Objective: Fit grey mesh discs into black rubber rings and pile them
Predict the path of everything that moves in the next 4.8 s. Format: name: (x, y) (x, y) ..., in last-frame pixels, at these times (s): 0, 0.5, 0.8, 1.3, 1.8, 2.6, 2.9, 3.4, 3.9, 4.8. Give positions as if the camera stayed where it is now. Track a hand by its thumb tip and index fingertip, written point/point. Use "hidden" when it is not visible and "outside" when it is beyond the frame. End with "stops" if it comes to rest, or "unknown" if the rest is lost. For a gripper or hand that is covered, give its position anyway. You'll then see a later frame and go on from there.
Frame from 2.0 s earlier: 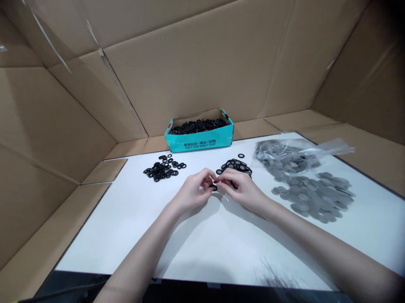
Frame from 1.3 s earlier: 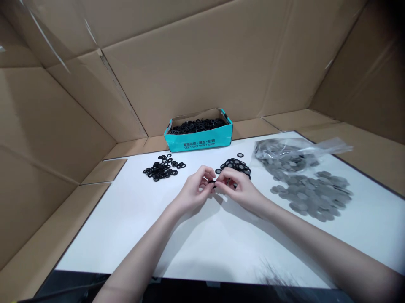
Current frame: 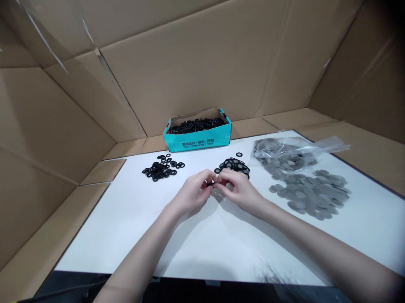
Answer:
black rubber ring with grey mesh: (212, 183) (214, 181) (214, 182) (214, 182) (216, 180) (232, 165) hidden hidden hidden hidden
black rubber ring: hidden hidden hidden hidden hidden hidden hidden hidden (172, 167) (208, 176)
grey mesh disc: hidden hidden hidden hidden hidden hidden hidden hidden (288, 172) (210, 174)
left hand: (210, 188)/(216, 185) (215, 187)/(214, 171) (215, 186)/(216, 171) (216, 187)/(215, 172) (214, 186)/(219, 170) (175, 172)/(178, 167) (174, 172)/(178, 169) (172, 170)/(177, 166) (169, 167)/(175, 163) (208, 177)/(207, 173)
right hand: (217, 184)/(221, 191) (215, 177)/(220, 185) (212, 181)/(218, 187) (211, 181)/(217, 186) (214, 179)/(219, 184) (235, 166)/(231, 164) (240, 159)/(241, 166) (291, 174)/(289, 173) (289, 171)/(286, 173) (211, 173)/(209, 173)

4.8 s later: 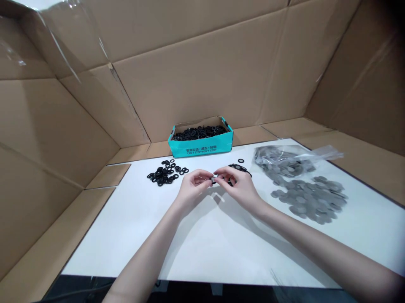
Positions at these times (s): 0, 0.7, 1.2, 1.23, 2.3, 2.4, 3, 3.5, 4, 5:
black rubber ring: (213, 181) (218, 187) stops
grey mesh disc: (215, 178) (219, 185) stops
left hand: (213, 182)/(212, 178) (221, 186)/(219, 182) (216, 186)/(218, 183) (216, 186)/(218, 184) (214, 190)/(218, 189) (213, 190)/(218, 190) (214, 188)/(216, 186) (215, 189)/(216, 187) (214, 188)/(215, 186) (216, 190)/(222, 179)
right hand: (215, 177)/(214, 178) (221, 183)/(221, 188) (222, 186)/(223, 191) stops

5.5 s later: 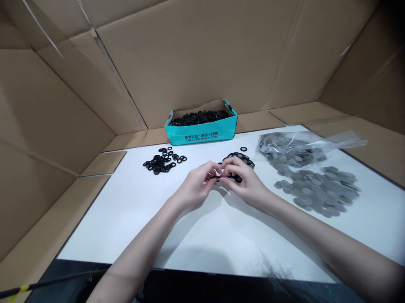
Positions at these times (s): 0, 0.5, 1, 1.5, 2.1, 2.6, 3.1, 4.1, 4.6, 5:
left hand: (215, 180)/(221, 176) (214, 180)/(220, 174) (217, 181)/(222, 175) (215, 183)/(221, 178) (217, 180)/(222, 175) (214, 182)/(220, 180) (216, 182)/(220, 177) (225, 184)/(226, 171) (219, 179)/(231, 172) (221, 181)/(230, 171)
right hand: (222, 178)/(225, 182) (221, 175)/(218, 176) (221, 177)/(224, 182) (219, 179)/(224, 184) (221, 177)/(222, 181) (221, 178)/(224, 183) (220, 177)/(222, 183) (217, 178)/(215, 180) stops

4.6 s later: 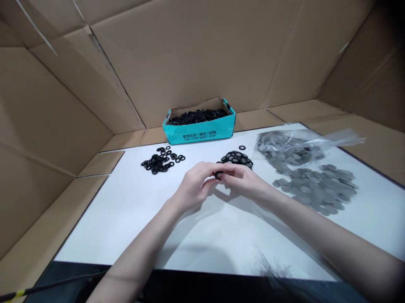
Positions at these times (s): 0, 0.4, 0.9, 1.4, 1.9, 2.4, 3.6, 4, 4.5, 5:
black rubber ring: (218, 175) (219, 176) (228, 161) (235, 156) hidden hidden hidden hidden hidden hidden
grey mesh disc: (218, 175) (219, 176) (228, 161) (235, 156) hidden hidden hidden hidden hidden hidden
black rubber ring: hidden hidden hidden hidden (177, 161) (184, 163) (215, 172) (218, 178) stops
grey mesh disc: hidden hidden hidden hidden hidden (293, 172) (217, 169) (219, 176) stops
left hand: (217, 179)/(229, 171) (219, 180)/(228, 170) (184, 158)/(191, 151) (169, 165)/(175, 160) (179, 164)/(181, 159) (188, 164)/(188, 161) (219, 178)/(216, 158) (219, 174)/(220, 163) (216, 173)/(219, 162) (211, 177)/(219, 174)
right hand: (216, 175)/(211, 177) (216, 175)/(213, 178) (228, 163)/(227, 163) (237, 158)/(233, 158) (286, 154)/(286, 169) (293, 173)/(293, 173) (215, 168)/(217, 172) (219, 172)/(223, 180) (219, 178)/(219, 179) (221, 178)/(224, 182)

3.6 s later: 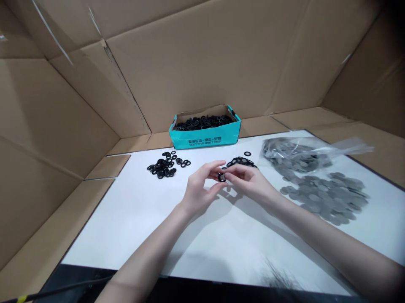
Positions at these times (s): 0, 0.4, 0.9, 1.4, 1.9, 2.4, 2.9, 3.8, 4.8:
grey mesh disc: (224, 174) (226, 181) (226, 180) (224, 182) stops
left hand: (226, 184)/(224, 164) (226, 180)/(228, 168) (224, 178)/(226, 168) (218, 182)/(227, 179) (217, 183)/(228, 184) (219, 184)/(231, 182) (226, 186)/(229, 182) (225, 185)/(225, 179) (225, 186)/(227, 182)
right hand: (222, 174)/(224, 178) (226, 178)/(230, 186) (226, 184)/(226, 184) (228, 183)/(231, 188) (228, 184)/(230, 188) (229, 183)/(226, 182) (230, 184)/(235, 189) (229, 184)/(230, 186) (229, 184)/(235, 190)

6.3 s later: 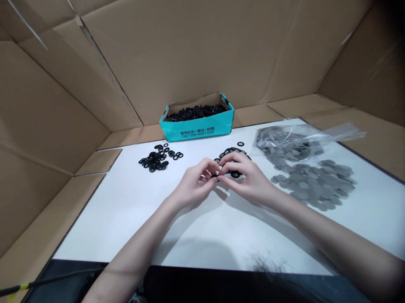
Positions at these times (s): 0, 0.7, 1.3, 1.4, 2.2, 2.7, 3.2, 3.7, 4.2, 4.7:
black rubber ring: (214, 177) (218, 175) (218, 175) (218, 175) (220, 174) (220, 172) (218, 174) (222, 169) (234, 156) hidden
grey mesh disc: (214, 177) (218, 175) (218, 175) (218, 175) (220, 174) (220, 172) (218, 174) (222, 169) (234, 156) hidden
left hand: (217, 180)/(218, 175) (223, 183)/(220, 166) (224, 180)/(223, 167) (223, 179)/(223, 168) (216, 174)/(218, 160) (216, 171)/(210, 165) (223, 180)/(225, 167) (212, 173)/(217, 154) (173, 159)/(175, 152) (172, 161)/(173, 153)
right hand: (220, 175)/(221, 180) (219, 170)/(220, 176) (217, 174)/(219, 178) (217, 174)/(219, 178) (219, 175)/(221, 177) (221, 172)/(222, 175) (216, 173)/(220, 178) (219, 169)/(221, 170) (235, 158)/(235, 158) (264, 143)/(267, 157)

